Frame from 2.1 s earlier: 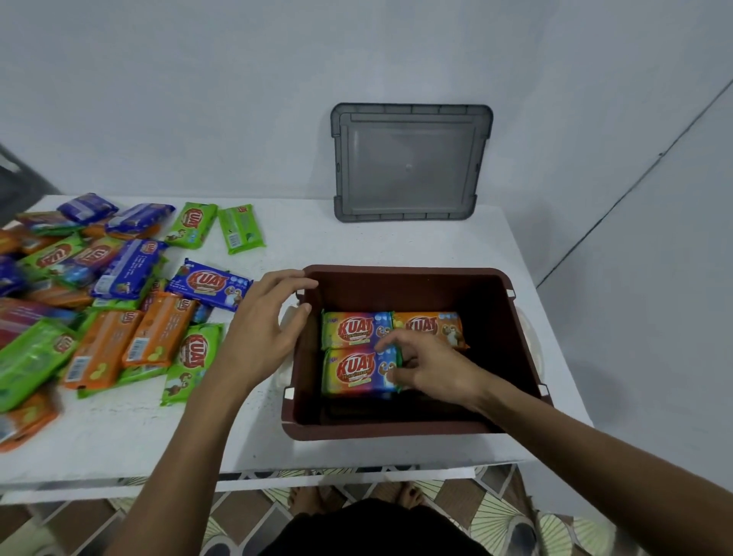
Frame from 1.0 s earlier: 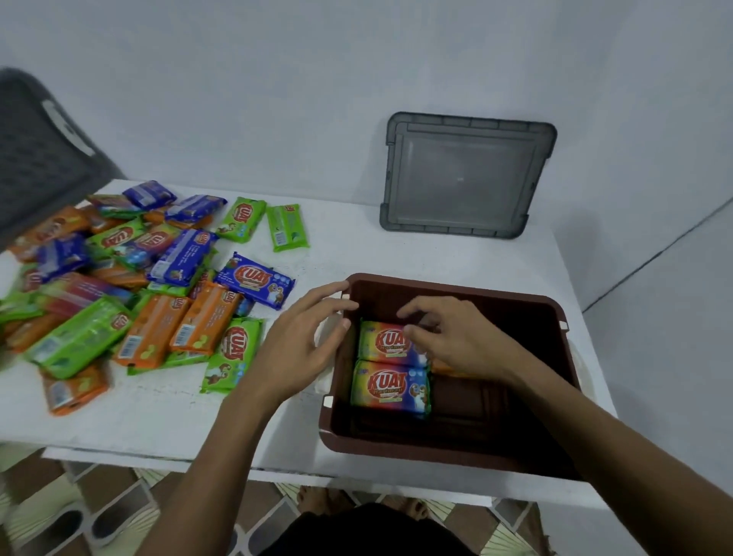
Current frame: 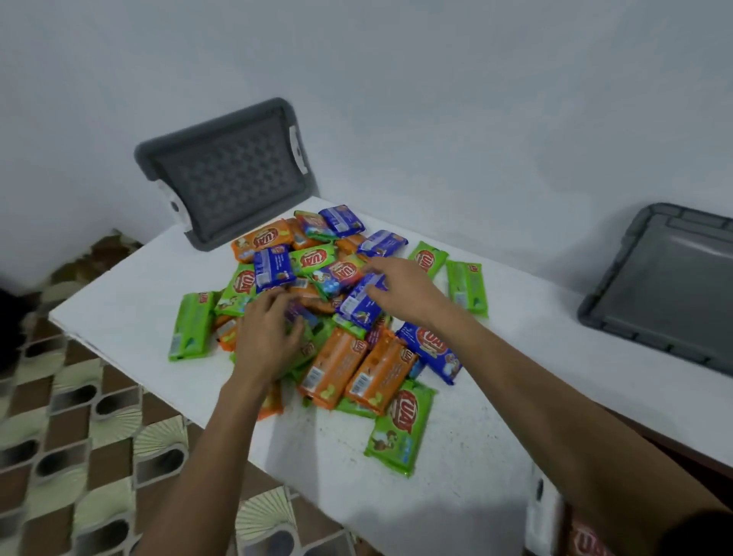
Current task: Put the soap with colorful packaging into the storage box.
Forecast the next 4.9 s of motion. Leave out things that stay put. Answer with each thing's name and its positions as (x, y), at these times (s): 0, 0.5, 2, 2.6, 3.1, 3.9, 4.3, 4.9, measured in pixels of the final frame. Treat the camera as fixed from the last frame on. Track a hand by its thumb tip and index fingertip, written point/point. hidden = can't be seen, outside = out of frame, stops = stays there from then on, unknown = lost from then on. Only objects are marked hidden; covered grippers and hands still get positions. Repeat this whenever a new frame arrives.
rainbow soap pack: (341, 274) (328, 280) (469, 320) (654, 425) (706, 523) (604, 488) stops
orange soap pack: (380, 370) (380, 370) (398, 364) (512, 363) (633, 400) (654, 432) (720, 473) outside
left hand: (300, 320)/(298, 298) (297, 315)/(296, 306) (413, 389)/(396, 329) (512, 382)/(515, 331) (606, 416)/(603, 357) (625, 441)/(620, 383) (675, 477)/(678, 414) (641, 454)/(645, 423)
right hand: (367, 286)/(362, 268) (333, 301)/(309, 262) (489, 301)/(498, 307) (712, 427)/(690, 404) outside (641, 514)/(624, 475) outside outside

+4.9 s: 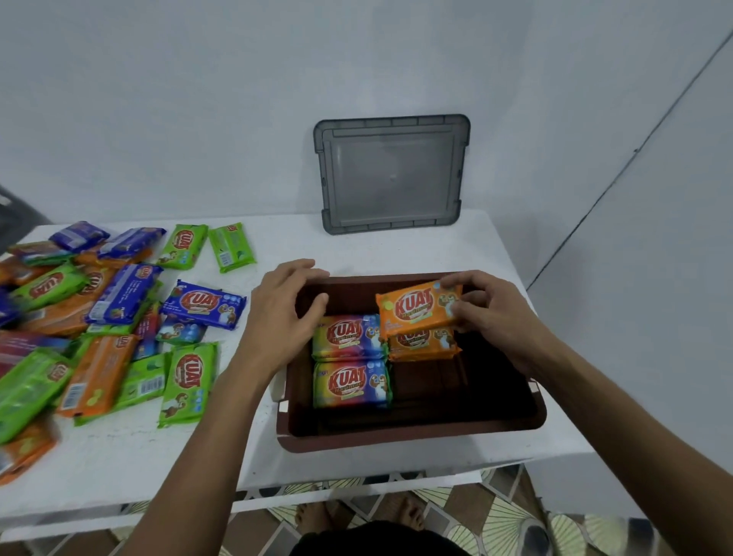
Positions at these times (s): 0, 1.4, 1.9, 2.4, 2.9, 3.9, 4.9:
orange soap pack: (419, 307) (419, 332) stops
orange soap pack: hidden hidden (106, 256) (106, 256) (104, 256) (109, 252) (157, 232)
left hand: (324, 294)/(327, 273) (284, 312)/(294, 292) (125, 310)/(132, 295) (78, 313)/(80, 297) (76, 311)/(77, 296) (76, 303)/(75, 291) (123, 270)/(130, 264)
right hand: (453, 304)/(441, 286) (377, 288)/(377, 276) (208, 251)/(204, 245) (124, 251)/(119, 241) (100, 261)/(111, 239) (106, 226)/(112, 238) (153, 205)/(152, 213)

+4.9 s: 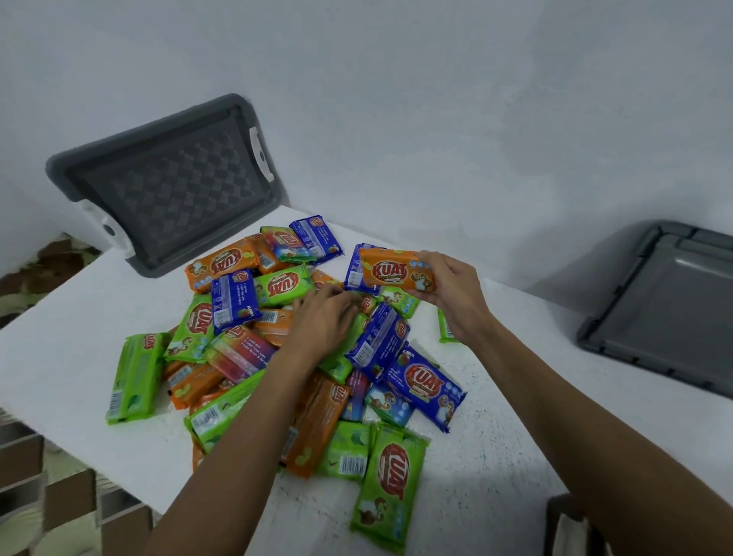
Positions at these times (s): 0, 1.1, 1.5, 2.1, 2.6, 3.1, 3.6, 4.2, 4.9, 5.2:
orange soap pack: (395, 271) (407, 273) (417, 275) (478, 308) (686, 430) outside outside outside outside outside
rainbow soap pack: hidden (365, 296) (343, 283) (388, 309) (532, 375) (696, 541) (679, 542) (690, 550) outside outside
left hand: (355, 303)/(358, 294) (377, 304)/(355, 278) (364, 293)/(349, 272) (376, 305)/(363, 268) (501, 394)/(482, 331) (657, 553)/(619, 449) (624, 537)/(621, 464) (640, 543)/(634, 466) outside/(704, 507) (631, 545)/(659, 500)
right hand: (420, 255)/(411, 259) (433, 257)/(424, 260) (447, 261)/(431, 257) (496, 328)/(499, 292) outside outside outside outside outside outside

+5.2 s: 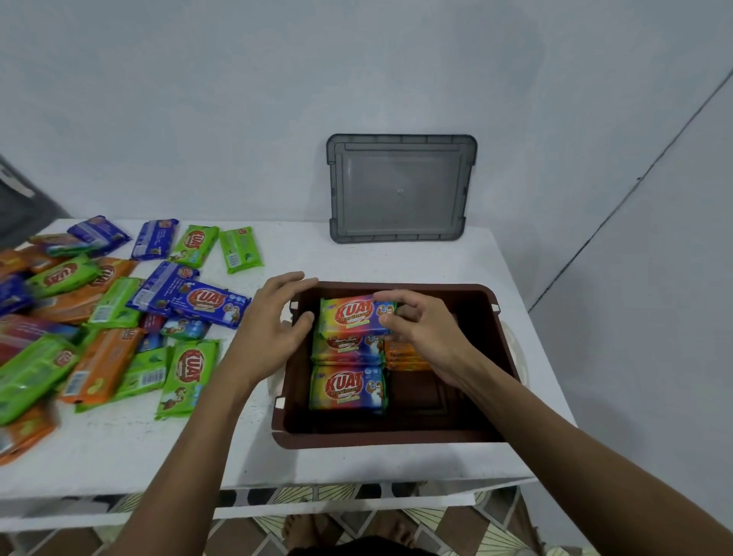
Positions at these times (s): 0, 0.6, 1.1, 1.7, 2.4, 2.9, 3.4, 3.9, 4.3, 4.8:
rainbow soap pack: (356, 315) (345, 337) stops
rainbow soap pack: (152, 331) (152, 331) (152, 331) (152, 331) (152, 331) (152, 331) (148, 329) (149, 322) (144, 314) (145, 276)
orange soap pack: (103, 365) (103, 365) (103, 365) (103, 365) (103, 365) (105, 355) (97, 359) (95, 357) (93, 353) (108, 353)
left hand: (309, 310)/(314, 277) (298, 309)/(312, 287) (300, 313)/(314, 295) (278, 327)/(283, 308) (85, 347)/(92, 342) (111, 370)/(100, 336) (90, 384)/(88, 335) (85, 380)/(87, 334) (82, 380)/(79, 329) (122, 371)/(87, 326)
right hand: (380, 313)/(374, 296) (357, 333)/(356, 314) (385, 313)/(377, 305) (346, 280)/(334, 273) (151, 303)/(150, 301) (141, 324)/(135, 323) (160, 324)/(107, 314) (161, 334)/(128, 311) (157, 320)/(132, 298) (161, 283)/(155, 269)

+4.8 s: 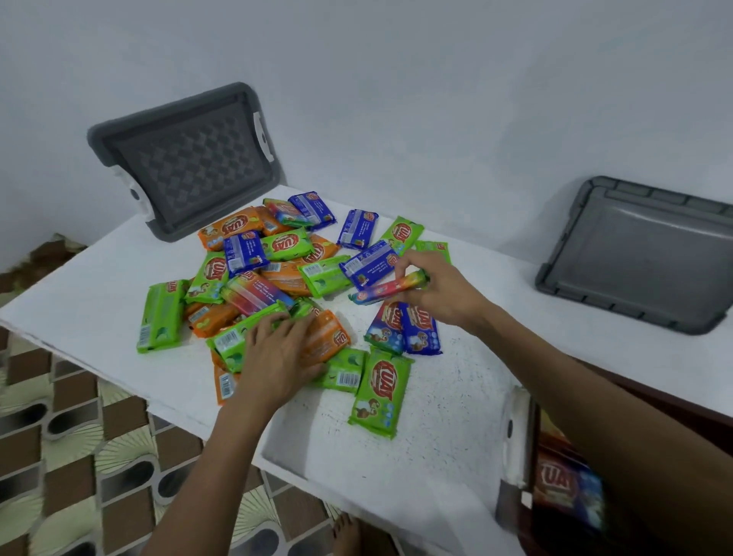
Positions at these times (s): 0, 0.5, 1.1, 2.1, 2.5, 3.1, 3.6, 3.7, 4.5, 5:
rainbow soap pack: (389, 287) (486, 289) (650, 389) (728, 486) (654, 504) (567, 486) stops
orange soap pack: (322, 339) (371, 319) (503, 338) (557, 362) (555, 361) (553, 362) (569, 364) (591, 372) (652, 441) (635, 437)
left hand: (331, 363)/(311, 308) (386, 345)/(362, 288) (540, 372)/(517, 309) (580, 399)/(563, 345) (582, 397)/(560, 342) (581, 398)/(563, 344) (604, 406)/(590, 350) (638, 420)/(614, 359) (598, 411)/(591, 381) (588, 413)/(581, 384)
right hand: (395, 295)/(397, 281) (499, 303)/(504, 286) (676, 393)/(684, 396) outside (687, 486)/(679, 471) (600, 497)/(595, 483) (679, 452)/(675, 450) (710, 431)/(700, 405) outside (706, 473)/(721, 446)

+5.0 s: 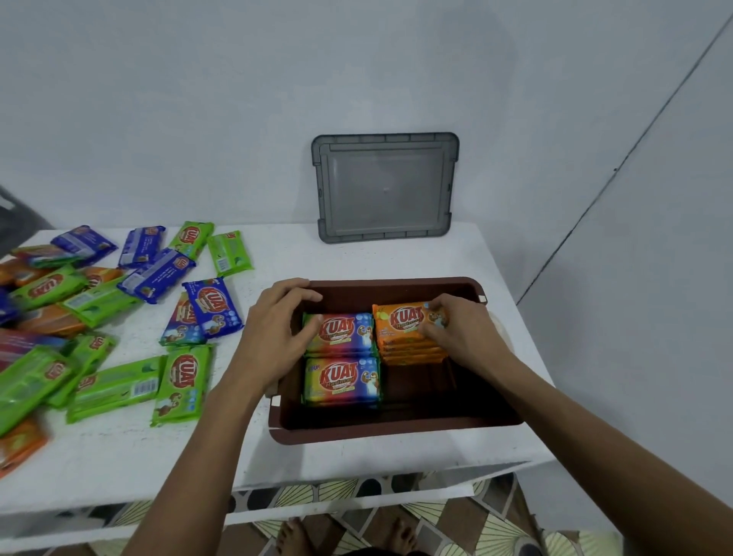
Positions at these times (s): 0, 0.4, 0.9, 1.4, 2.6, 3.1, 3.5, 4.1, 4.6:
rainbow soap pack: (183, 321) (183, 321) (183, 321) (183, 321) (132, 299) (130, 288) (155, 269) (259, 272) (352, 295)
rainbow soap pack: (25, 346) (25, 346) (25, 346) (25, 346) (32, 345) (45, 331) (46, 297) (175, 260) (278, 268)
left hand: (320, 315)/(318, 297) (304, 316)/(305, 302) (240, 323)/(244, 309) (71, 359)/(73, 346) (35, 338)/outside (11, 340)/outside (31, 307)/(19, 284) (141, 273)/(138, 249) (250, 271)/(253, 256)
right hand: (418, 322)/(430, 300) (419, 311)/(427, 295) (290, 270)/(294, 258) (169, 313)/(157, 288) (134, 298)/(132, 287) (134, 291)/(130, 275) (149, 265)/(154, 250) (277, 253)/(262, 244) (371, 286)/(361, 271)

